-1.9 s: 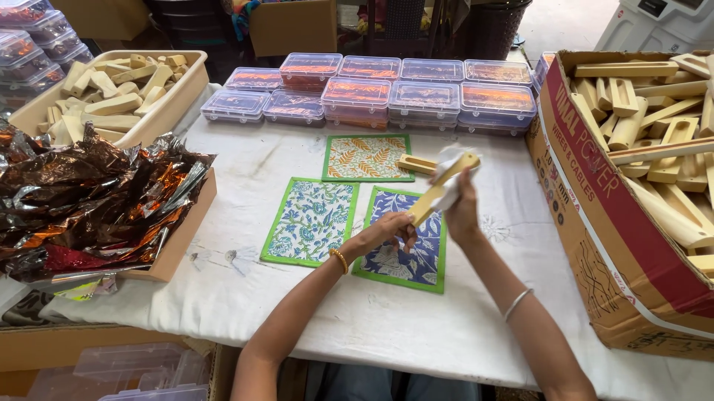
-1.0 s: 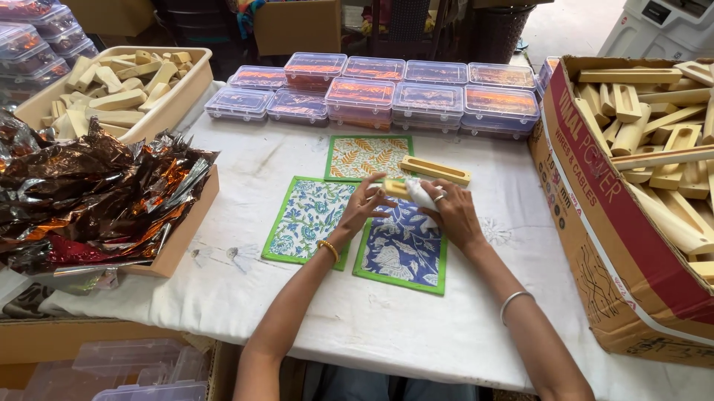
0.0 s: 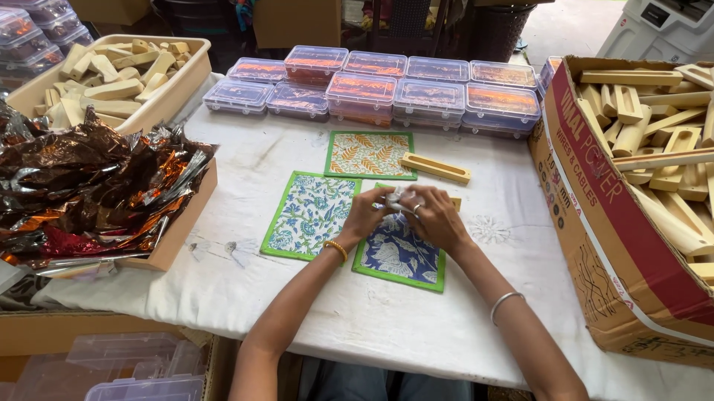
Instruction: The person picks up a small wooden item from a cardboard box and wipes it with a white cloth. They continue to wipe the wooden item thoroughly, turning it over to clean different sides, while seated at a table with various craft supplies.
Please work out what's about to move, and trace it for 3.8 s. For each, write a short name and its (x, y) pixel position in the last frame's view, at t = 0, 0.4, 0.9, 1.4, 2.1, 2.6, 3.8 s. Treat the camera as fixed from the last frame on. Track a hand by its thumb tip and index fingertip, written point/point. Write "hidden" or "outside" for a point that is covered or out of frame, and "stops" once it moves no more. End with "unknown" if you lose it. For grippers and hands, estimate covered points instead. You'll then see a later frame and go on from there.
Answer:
white wiping cloth: (399, 199) (440, 189) (430, 193) (409, 198) (419, 195) (441, 188) (453, 181)
right hand: (405, 212)/(403, 202) (450, 196)/(442, 191) (437, 202)/(431, 196) (419, 205)/(414, 198) (428, 204)/(421, 197) (446, 196)/(445, 192) (453, 187)/(456, 182)

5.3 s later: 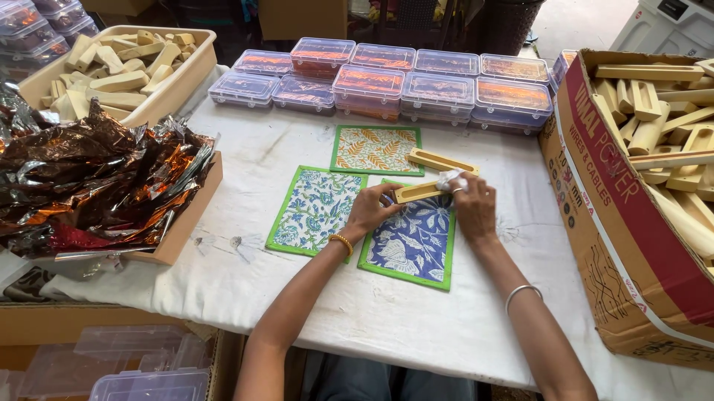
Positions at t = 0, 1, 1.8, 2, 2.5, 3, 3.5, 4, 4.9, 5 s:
white wiping cloth: (452, 180) (424, 186) (462, 176) (426, 183) (487, 167) (410, 199) (451, 186) (427, 196) (459, 172) (472, 171)
right hand: (459, 188)/(455, 181) (429, 189)/(429, 184) (473, 192)/(457, 172) (431, 197)/(417, 181) (490, 185)/(479, 169) (416, 208)/(405, 199) (451, 192)/(450, 189) (432, 205)/(422, 195) (457, 189)/(449, 173) (471, 187)/(471, 169)

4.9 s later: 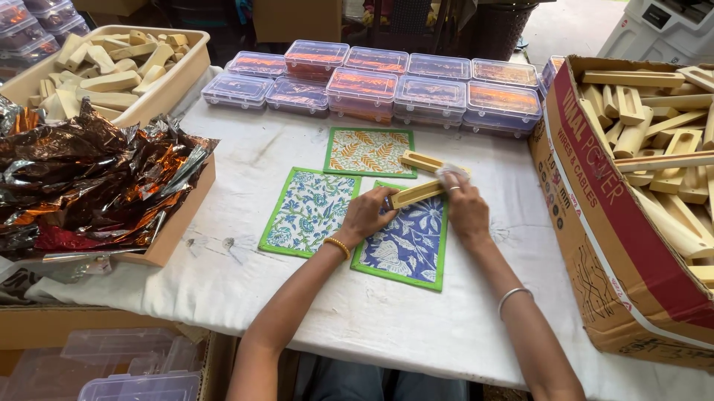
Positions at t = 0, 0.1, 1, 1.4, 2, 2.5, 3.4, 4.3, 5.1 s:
slotted wooden block: (421, 193) (423, 192) (427, 196) (426, 194) (418, 196) (431, 174) (383, 164) (388, 171) (401, 184)
white wiping cloth: (451, 175) (464, 173) (450, 175) (450, 175) (446, 179) (433, 202) (420, 185) (427, 162) (430, 171)
left hand: (396, 212)/(398, 194) (396, 211)/(396, 193) (413, 219)/(403, 205) (402, 202)/(400, 202) (398, 199)/(389, 201) (419, 201)/(409, 193) (382, 163)/(365, 153) (377, 177)/(375, 165) (398, 195)/(384, 176)
right hand: (449, 191)/(441, 175) (463, 189)/(463, 172) (466, 174)/(453, 164) (464, 176)/(454, 171) (455, 181)/(448, 177) (456, 179)/(433, 179) (409, 179)/(408, 172) (423, 166)/(423, 159) (437, 170)/(433, 167)

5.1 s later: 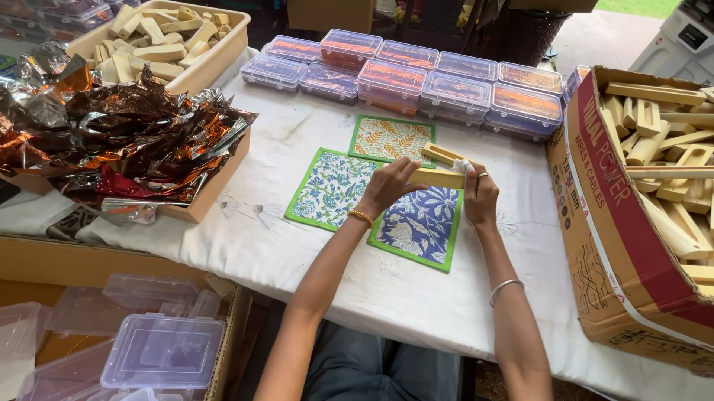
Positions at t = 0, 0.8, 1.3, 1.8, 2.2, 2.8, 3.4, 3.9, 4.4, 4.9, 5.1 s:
slotted wooden block: (432, 177) (431, 172) (430, 175) (428, 173) (420, 171) (425, 168) (413, 171) (415, 168) (422, 170) stops
white wiping cloth: (463, 167) (466, 160) (459, 167) (460, 162) (442, 163) (454, 159) (442, 209) (424, 165) (431, 165) (432, 171) (429, 158)
left hand: (428, 188)/(415, 168) (425, 183)/(412, 165) (424, 189)/(412, 167) (422, 178)/(410, 160) (402, 157)/(399, 177) (406, 159)/(403, 176) (405, 160)/(398, 139) (412, 162)/(398, 147) (422, 164)/(413, 148) stops
right hand: (471, 166)/(466, 163) (474, 160)/(470, 161) (471, 162)/(464, 165) (459, 162)/(468, 155) (444, 169)/(449, 157) (451, 166)/(460, 154) (434, 178)/(432, 183) (418, 180)/(430, 151) (425, 182)/(432, 159) (411, 197)/(435, 164) (402, 193)/(431, 155)

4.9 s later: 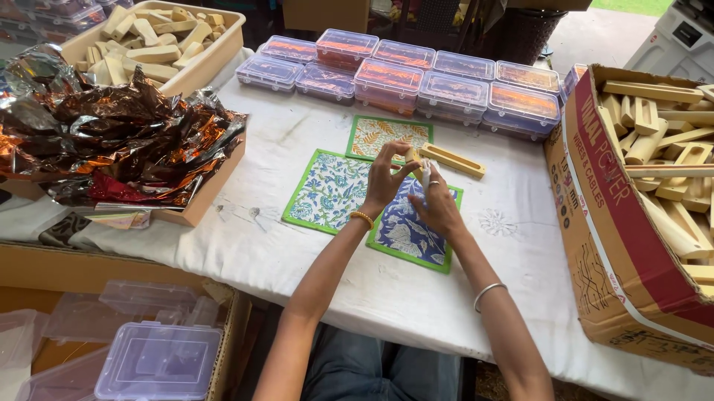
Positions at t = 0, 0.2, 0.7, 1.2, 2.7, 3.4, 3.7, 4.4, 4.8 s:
slotted wooden block: (418, 170) (417, 171) (372, 144) (350, 159) stops
slotted wooden block: (453, 159) (453, 159) (453, 159) (453, 159) (440, 179) (432, 183) stops
white wiping cloth: (428, 170) (425, 157) (444, 182) (451, 178) (421, 181) (443, 181) (426, 182) (426, 184) (440, 179)
left hand: (419, 162)/(408, 149) (422, 161)/(411, 149) (388, 152)/(396, 135) (408, 167)/(410, 160) (408, 185)/(412, 171) (418, 196)/(411, 178) (411, 193)/(408, 178) (412, 195)/(409, 178) (415, 198)/(410, 180)
right hand: (407, 196)/(431, 164) (399, 192)/(427, 154) (440, 182)/(448, 177) (445, 180)/(462, 168) (416, 193)/(419, 180) (449, 182)/(444, 180) (435, 184)/(429, 182) (431, 187)/(428, 182) (443, 188)/(445, 181)

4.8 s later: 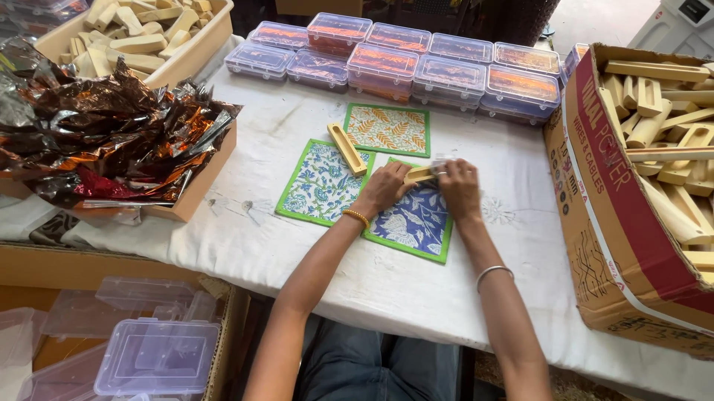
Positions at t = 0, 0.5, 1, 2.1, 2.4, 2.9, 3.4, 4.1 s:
white wiping cloth: (440, 167) (455, 162) (422, 176) (418, 175) (445, 167) (408, 165) (452, 159) (458, 161)
left hand: (415, 188)/(409, 169) (418, 189)/(411, 171) (412, 191)/(407, 171) (412, 189)/(407, 172) (413, 192)/(408, 170) (411, 189)/(403, 143) stops
right hand: (443, 177)/(445, 170) (460, 170)/(459, 164) (432, 178)/(428, 172) (423, 180)/(419, 173) (451, 173)/(449, 168) (408, 179)/(408, 159) (454, 167)/(454, 155) (448, 166)/(449, 157)

